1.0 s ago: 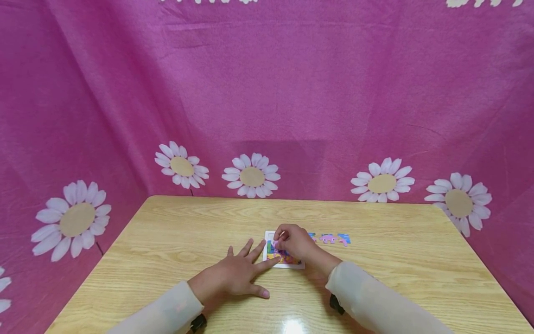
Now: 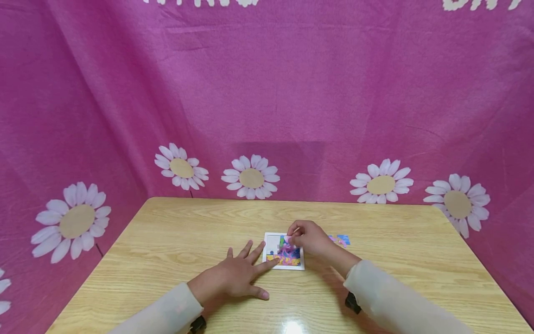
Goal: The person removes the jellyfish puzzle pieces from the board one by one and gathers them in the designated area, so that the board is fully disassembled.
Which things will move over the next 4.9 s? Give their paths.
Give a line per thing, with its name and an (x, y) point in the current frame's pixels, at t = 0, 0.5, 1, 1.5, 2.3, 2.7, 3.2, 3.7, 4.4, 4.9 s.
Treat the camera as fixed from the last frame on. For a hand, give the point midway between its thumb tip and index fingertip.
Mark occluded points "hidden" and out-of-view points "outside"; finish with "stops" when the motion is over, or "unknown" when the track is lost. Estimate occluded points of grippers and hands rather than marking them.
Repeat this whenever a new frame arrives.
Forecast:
green and pink puzzle piece: (285, 242) (299, 243) (310, 248) (313, 253) (313, 256) (313, 256) (313, 256) hidden hidden hidden
right hand: (291, 235) (305, 235) (315, 241) (317, 246) (317, 248) (316, 248) (307, 243) (290, 246) stops

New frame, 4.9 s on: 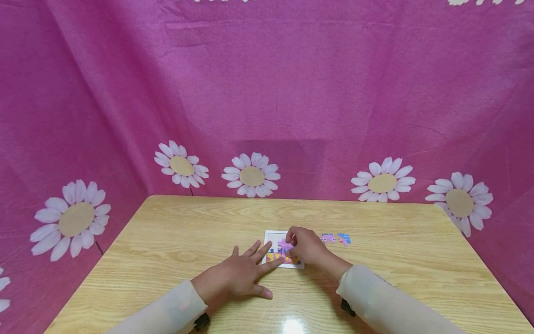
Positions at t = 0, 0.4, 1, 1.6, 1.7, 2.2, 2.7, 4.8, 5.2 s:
pink and purple puzzle piece: (284, 248) (284, 248) (284, 247) (283, 246) (283, 246) (283, 245) (284, 245) (333, 253) (333, 255)
right hand: (290, 246) (289, 246) (289, 245) (289, 245) (289, 245) (289, 241) (290, 239) (336, 248) (335, 250)

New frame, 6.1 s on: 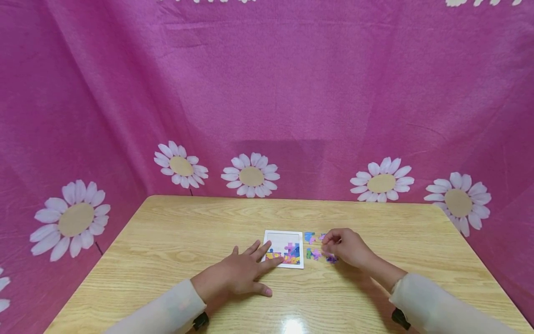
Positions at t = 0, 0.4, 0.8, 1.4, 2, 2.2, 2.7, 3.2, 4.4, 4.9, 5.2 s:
pink and blue puzzle piece: (294, 249) (294, 249) (294, 249) (294, 248) (293, 248) (293, 247) (294, 244) (300, 246) (340, 250) (349, 255) (349, 255)
right hand: (324, 244) (305, 244) (299, 248) (299, 247) (299, 242) (298, 241) (299, 239) (305, 240) (343, 243) (350, 249) (350, 248)

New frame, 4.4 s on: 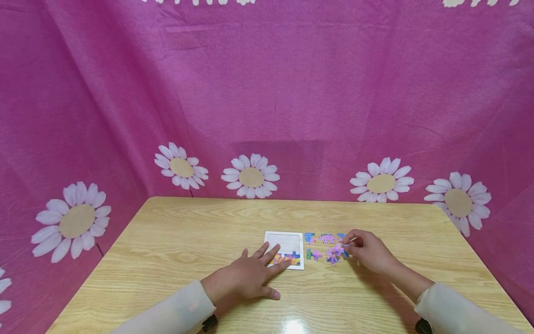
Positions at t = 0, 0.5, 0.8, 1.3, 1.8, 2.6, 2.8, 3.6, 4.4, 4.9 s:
right hand: (343, 244) (350, 249) (350, 248) (349, 249) (349, 248) (330, 241) (320, 240) (287, 244) (281, 256) (280, 257)

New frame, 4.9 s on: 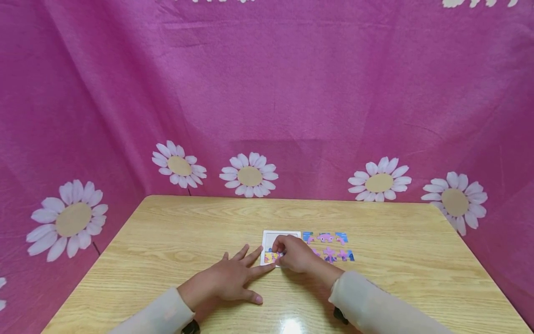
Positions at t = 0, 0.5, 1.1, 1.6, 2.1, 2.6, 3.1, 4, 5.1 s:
yellow corner puzzle piece: (270, 257) (270, 255) (271, 254) (275, 251) (289, 249) (307, 258) (314, 269) stops
right hand: (279, 256) (278, 253) (277, 249) (282, 245) (296, 243) (312, 252) (320, 262) (318, 261) (288, 255)

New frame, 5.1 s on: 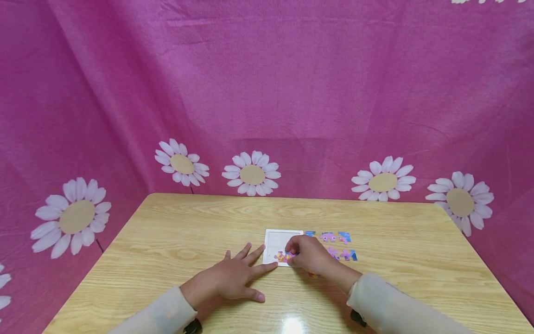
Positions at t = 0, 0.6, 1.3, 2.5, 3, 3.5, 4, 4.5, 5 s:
orange and pink puzzle piece: (283, 257) (283, 257) (282, 255) (297, 253) (317, 259) (332, 269) (335, 274) stops
right hand: (290, 255) (290, 255) (289, 252) (306, 248) (324, 252) (337, 263) (339, 267) (339, 267) (332, 261)

